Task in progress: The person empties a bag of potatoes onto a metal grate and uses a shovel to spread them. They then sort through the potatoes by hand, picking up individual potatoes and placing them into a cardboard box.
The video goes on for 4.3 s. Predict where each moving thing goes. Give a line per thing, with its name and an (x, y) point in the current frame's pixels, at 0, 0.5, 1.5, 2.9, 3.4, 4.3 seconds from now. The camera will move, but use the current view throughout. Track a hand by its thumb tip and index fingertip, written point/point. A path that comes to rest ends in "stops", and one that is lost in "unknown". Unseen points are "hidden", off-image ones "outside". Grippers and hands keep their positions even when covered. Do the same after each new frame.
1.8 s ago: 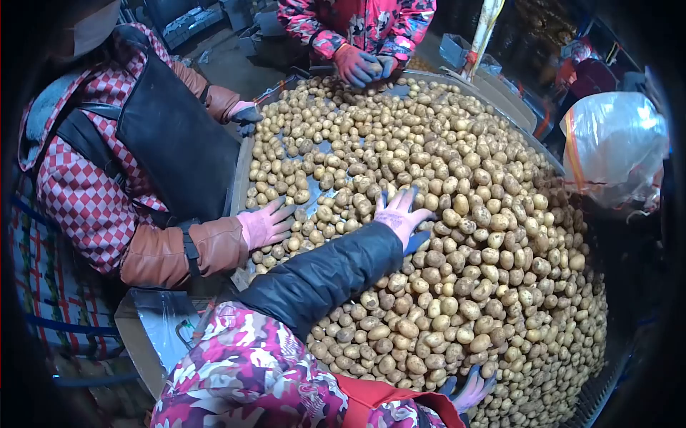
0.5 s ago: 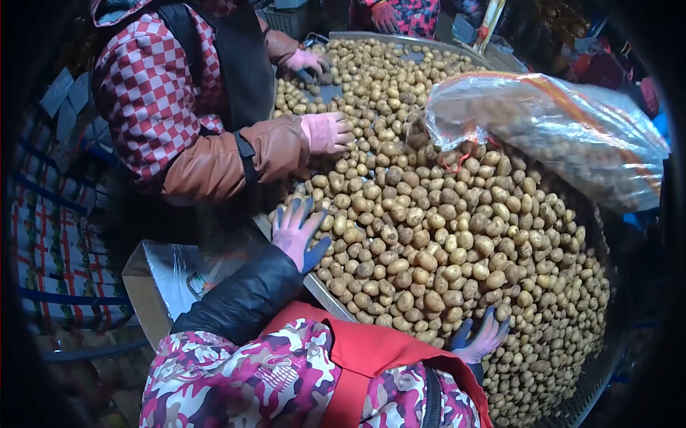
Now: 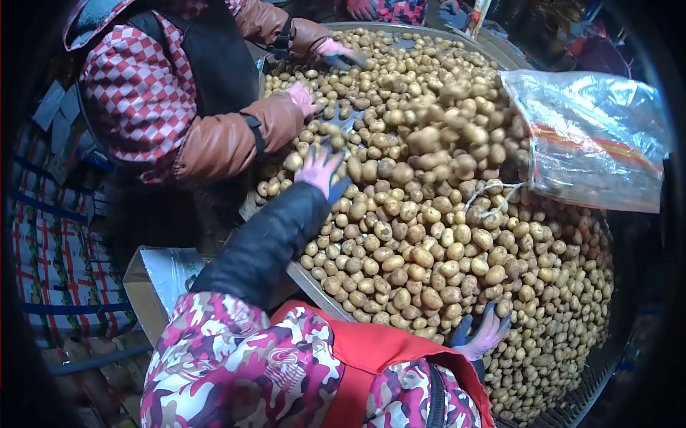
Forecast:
left hand: (347, 182)/(342, 153) (433, 189)/(432, 161) (326, 191)/(318, 166) (350, 175)/(349, 156) (367, 230)/(368, 204) (401, 128)/(400, 117)
right hand: (467, 318)/(493, 304) (467, 316)/(492, 305) (468, 319)/(491, 305) (458, 326)/(488, 305) (510, 374)/(527, 380) (460, 319)/(486, 304)

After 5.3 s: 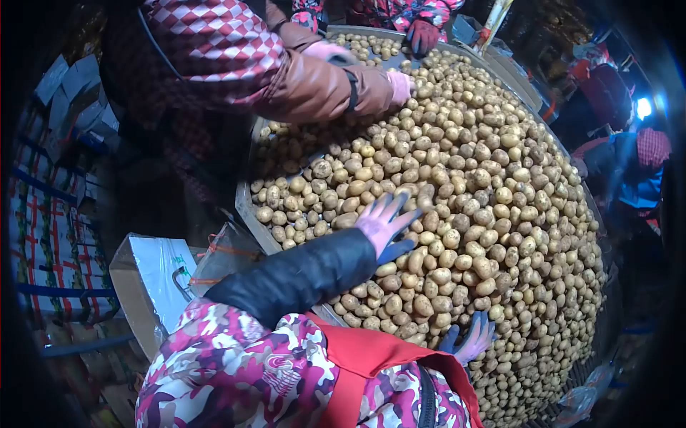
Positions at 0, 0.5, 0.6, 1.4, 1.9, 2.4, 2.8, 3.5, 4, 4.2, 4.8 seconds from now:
small round potato: hidden hidden hidden hidden hidden (329, 214) (317, 203) (316, 194) (315, 188) (318, 193) (323, 203)
mottled round potato: hidden hidden hidden hidden hidden hidden hidden hidden (334, 164) (324, 168) (332, 186)
left hand: (411, 248)/(416, 211) (382, 173)/(381, 144) (364, 163)/(363, 139) (337, 253)/(346, 227) (344, 171)/(351, 158) (333, 217)/(335, 199) (301, 190)/(318, 187) (322, 200)/(310, 173) (315, 157)/(334, 166) (316, 160)/(337, 167) (308, 190)/(321, 172)

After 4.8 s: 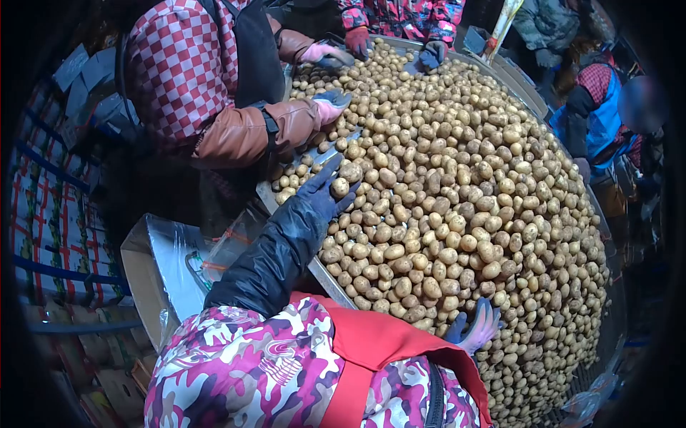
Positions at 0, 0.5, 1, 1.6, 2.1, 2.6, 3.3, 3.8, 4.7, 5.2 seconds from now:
small round potato: (340, 187) (337, 185) (359, 142) (357, 159) (295, 178) (346, 158) (346, 157) hidden hidden hidden
mottled round potato: (349, 172) (347, 172) (375, 134) (371, 151) (309, 168) (361, 148) (359, 147) hidden hidden hidden
left hand: (327, 174)/(339, 160) (329, 173)/(340, 162) (344, 118)/(365, 111) (344, 138)/(367, 133) (278, 159)/(298, 149) (337, 134)/(355, 127) (338, 136)/(355, 127) (337, 209)/(339, 211) (348, 78)/(367, 68) (287, 59)/(280, 39)

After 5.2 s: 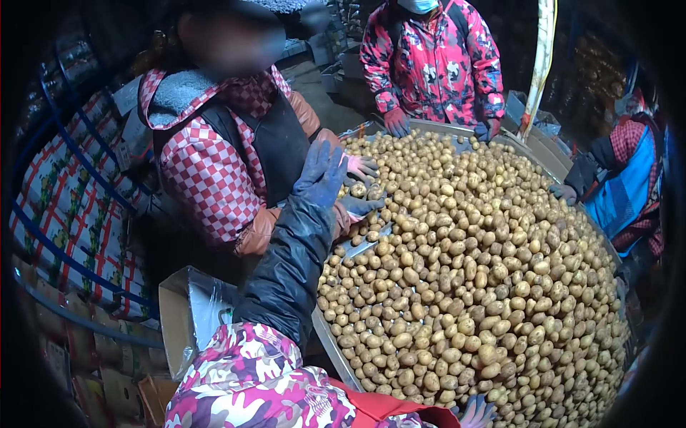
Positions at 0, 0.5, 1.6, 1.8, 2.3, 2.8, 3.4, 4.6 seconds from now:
left hand: (322, 165)/(317, 142) (335, 179)/(331, 151) (375, 208)/(364, 195) (371, 213)/(362, 200) (375, 328)/(378, 306) (369, 333)/(368, 314) (359, 336)/(367, 312) (414, 252)/(426, 241)
right hand: (455, 407)/(473, 395) (451, 407)/(469, 396) (453, 405)/(470, 395) (450, 405)/(468, 395) (453, 405)/(474, 395) (455, 406)/(473, 396) (459, 403)/(476, 394) (463, 355)/(485, 343)

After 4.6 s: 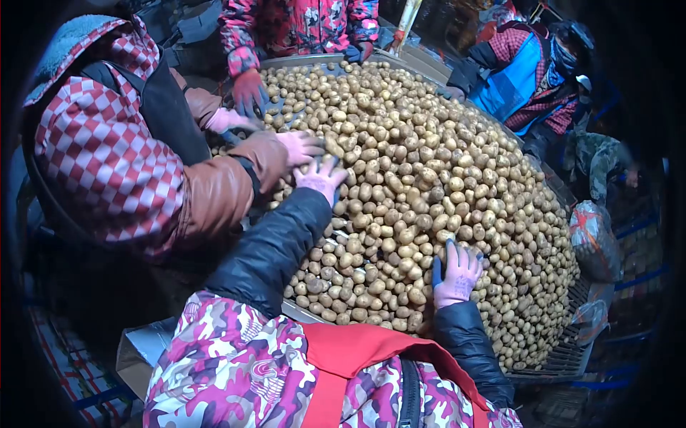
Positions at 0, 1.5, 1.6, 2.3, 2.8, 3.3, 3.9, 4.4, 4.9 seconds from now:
left hand: (333, 188)/(341, 172) (350, 135)/(344, 125) (343, 134)/(337, 125) (311, 221)/(305, 203) (300, 259)/(307, 253) (281, 267)/(280, 256) stops
right hand: (436, 261)/(450, 242) (435, 266)/(448, 248) (434, 266)/(448, 248) (433, 260)/(448, 241) (386, 226)/(392, 190) (351, 178)/(355, 135) (299, 196)/(297, 176) (349, 250)/(337, 232) (349, 169)/(352, 155)

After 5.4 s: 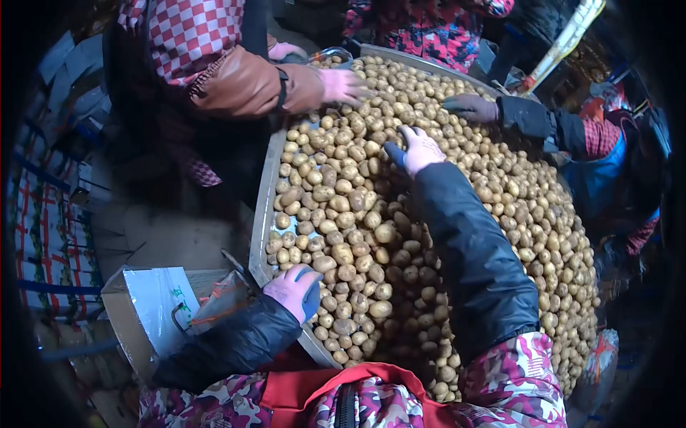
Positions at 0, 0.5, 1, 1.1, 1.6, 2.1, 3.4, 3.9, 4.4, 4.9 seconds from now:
oval tan potato: hidden hidden hidden hidden hidden hidden hidden (295, 292) (319, 305) (284, 302)
left hand: (312, 292)/(317, 276) (314, 288)/(317, 277) (314, 289)/(317, 278) (314, 288)/(317, 277) (314, 290)/(316, 276) (315, 291)/(319, 277) (316, 286)/(318, 276) (308, 295)/(320, 282) (308, 292)/(328, 270) (264, 281)/(300, 290)
right hand: (384, 149)/(400, 132) (346, 236)/(340, 208) (393, 313)/(396, 283) (390, 336)/(394, 306) (382, 293)/(367, 265) (409, 200)/(415, 172) (365, 313)/(382, 276) (447, 350)/(469, 328) (453, 345)/(471, 327) (455, 341)/(472, 325)

